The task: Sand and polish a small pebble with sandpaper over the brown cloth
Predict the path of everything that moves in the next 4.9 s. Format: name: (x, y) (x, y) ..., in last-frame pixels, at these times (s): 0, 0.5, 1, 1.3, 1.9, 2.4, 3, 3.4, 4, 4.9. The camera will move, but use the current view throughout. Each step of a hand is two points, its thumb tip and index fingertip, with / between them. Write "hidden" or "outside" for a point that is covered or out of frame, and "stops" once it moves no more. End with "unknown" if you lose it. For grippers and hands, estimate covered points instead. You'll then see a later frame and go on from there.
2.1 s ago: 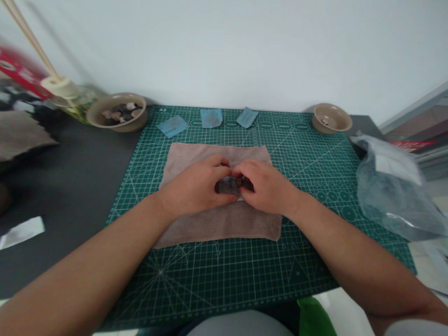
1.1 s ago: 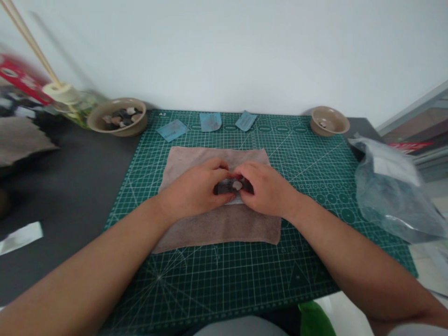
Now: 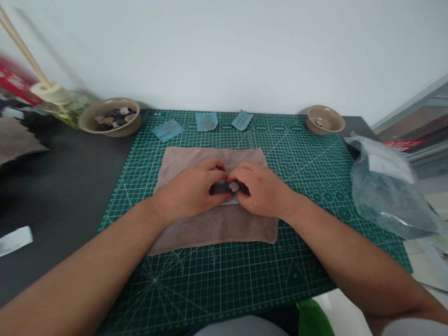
right hand: (240, 190)/(229, 187) (237, 190)/(232, 188) (238, 189)/(233, 185) (238, 189)/(233, 185) (236, 186)/(238, 187) stops

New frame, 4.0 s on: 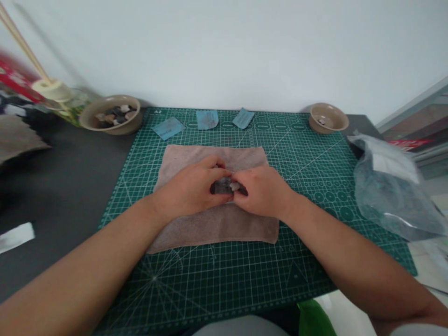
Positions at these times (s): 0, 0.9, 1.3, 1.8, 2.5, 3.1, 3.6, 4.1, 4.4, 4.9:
small brownish pebble: (234, 186) (241, 179) (236, 187) (238, 187) (236, 185) (234, 188) (234, 188) (238, 183) (235, 186) (240, 182)

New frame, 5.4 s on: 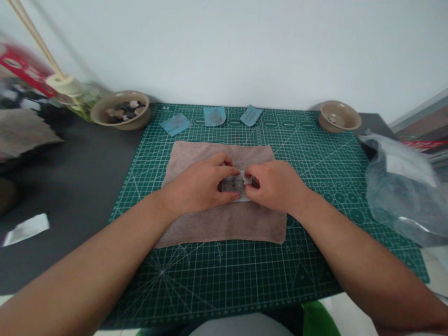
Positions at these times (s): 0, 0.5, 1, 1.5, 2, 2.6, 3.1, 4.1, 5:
small brownish pebble: (248, 181) (242, 188) (242, 186) (246, 180) (245, 182) (247, 181) (238, 189) (247, 179) (245, 182)

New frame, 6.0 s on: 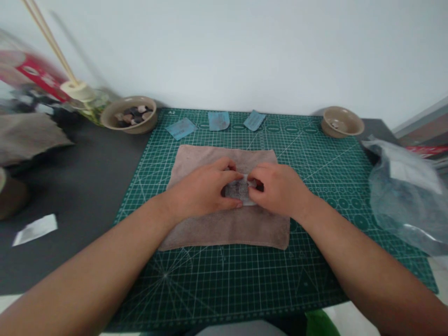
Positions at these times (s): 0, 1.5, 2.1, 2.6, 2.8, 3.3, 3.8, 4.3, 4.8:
small brownish pebble: (253, 184) (247, 193) (245, 193) (249, 183) (252, 185) (246, 191) (245, 192) (250, 182) (252, 184)

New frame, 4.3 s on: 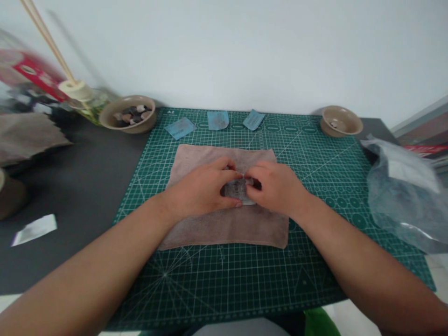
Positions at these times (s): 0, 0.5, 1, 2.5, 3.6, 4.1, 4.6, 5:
small brownish pebble: (249, 182) (251, 183) (246, 190) (251, 180) (249, 181) (249, 186) (242, 191) (246, 189)

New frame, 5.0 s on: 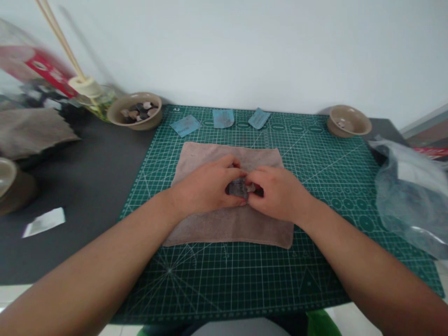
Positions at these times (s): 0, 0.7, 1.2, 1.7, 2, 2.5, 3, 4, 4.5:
small brownish pebble: (251, 188) (256, 179) (251, 186) (246, 190) (246, 188) (256, 178) (252, 185) (249, 185) (254, 180)

